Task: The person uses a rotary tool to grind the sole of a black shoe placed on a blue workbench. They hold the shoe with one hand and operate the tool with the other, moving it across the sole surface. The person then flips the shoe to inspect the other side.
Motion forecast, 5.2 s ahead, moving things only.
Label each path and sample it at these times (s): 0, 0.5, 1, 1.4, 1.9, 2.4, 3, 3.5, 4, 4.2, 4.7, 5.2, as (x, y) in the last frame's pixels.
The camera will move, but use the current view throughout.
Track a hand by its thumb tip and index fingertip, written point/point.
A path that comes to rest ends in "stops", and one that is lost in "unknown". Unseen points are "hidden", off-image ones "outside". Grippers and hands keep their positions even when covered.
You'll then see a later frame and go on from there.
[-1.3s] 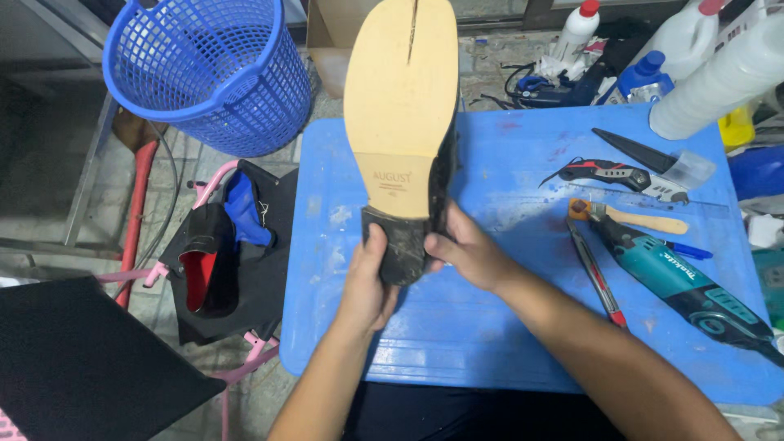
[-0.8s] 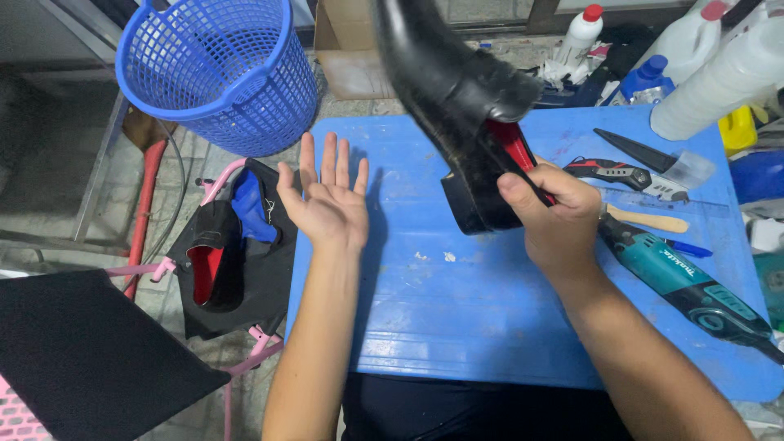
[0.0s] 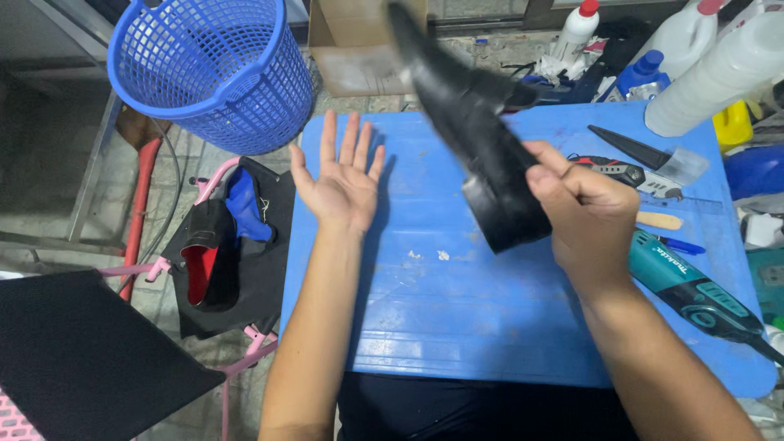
black loafer with tan sole: (475, 137) (417, 203) (437, 173) (415, 187) (456, 168) (444, 184) (424, 191) (425, 192) (406, 145) (425, 147) (431, 146) (417, 139)
teal rotary tool: (686, 284) (686, 284) (686, 284) (686, 284) (686, 284) (686, 284) (686, 284) (686, 284) (686, 284) (669, 261) (666, 241) (515, 156)
left hand: (290, 145)/(334, 108) (308, 158)/(357, 138) (300, 151)/(342, 116) (309, 155)/(345, 121) (484, 285)/(489, 213) (599, 420)/(609, 317) (535, 373)/(546, 327) (522, 279)/(485, 219) (437, 261)/(443, 204) (434, 255)/(443, 192) (457, 236)/(445, 172) (489, 245)/(451, 176)
right hand: (508, 188)/(537, 226) (480, 247)/(503, 232) (460, 251)/(512, 218) (471, 249)/(515, 227) (579, 198)/(510, 192) (543, 221)/(490, 221) (527, 227)/(468, 233) (526, 226)/(471, 220) (600, 270)/(621, 234) (647, 286)/(693, 241) (641, 260)/(624, 225) (518, 128)/(508, 128)

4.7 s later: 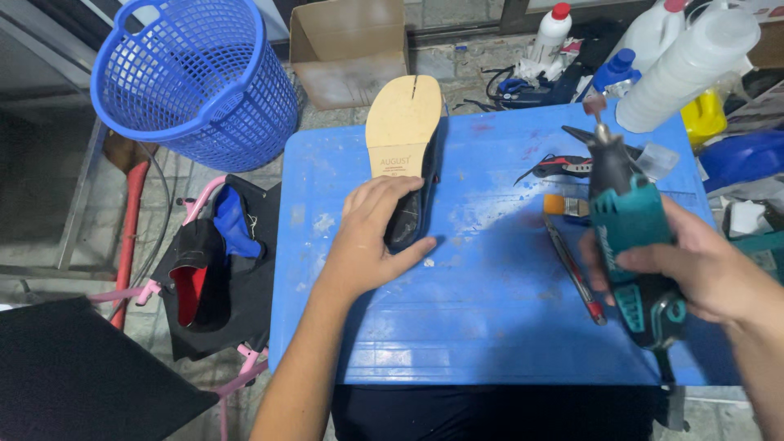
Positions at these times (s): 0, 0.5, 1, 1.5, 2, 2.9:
black loafer with tan sole: (404, 157) (390, 151) (389, 150) (370, 162) (376, 175) (376, 175)
teal rotary tool: (631, 239) (484, 164) (491, 168) (641, 239) (644, 262) (592, 261)
left hand: (433, 245)/(417, 182) (465, 251)/(424, 186) (457, 240)/(404, 157) (399, 213)/(369, 178) (357, 214)/(349, 213) (211, 298)/(186, 299)
right hand: (612, 257)/(596, 224) (486, 135)/(478, 136) (489, 139)/(483, 141) (619, 269)/(644, 225) (639, 293)/(651, 249) (564, 280)/(577, 224)

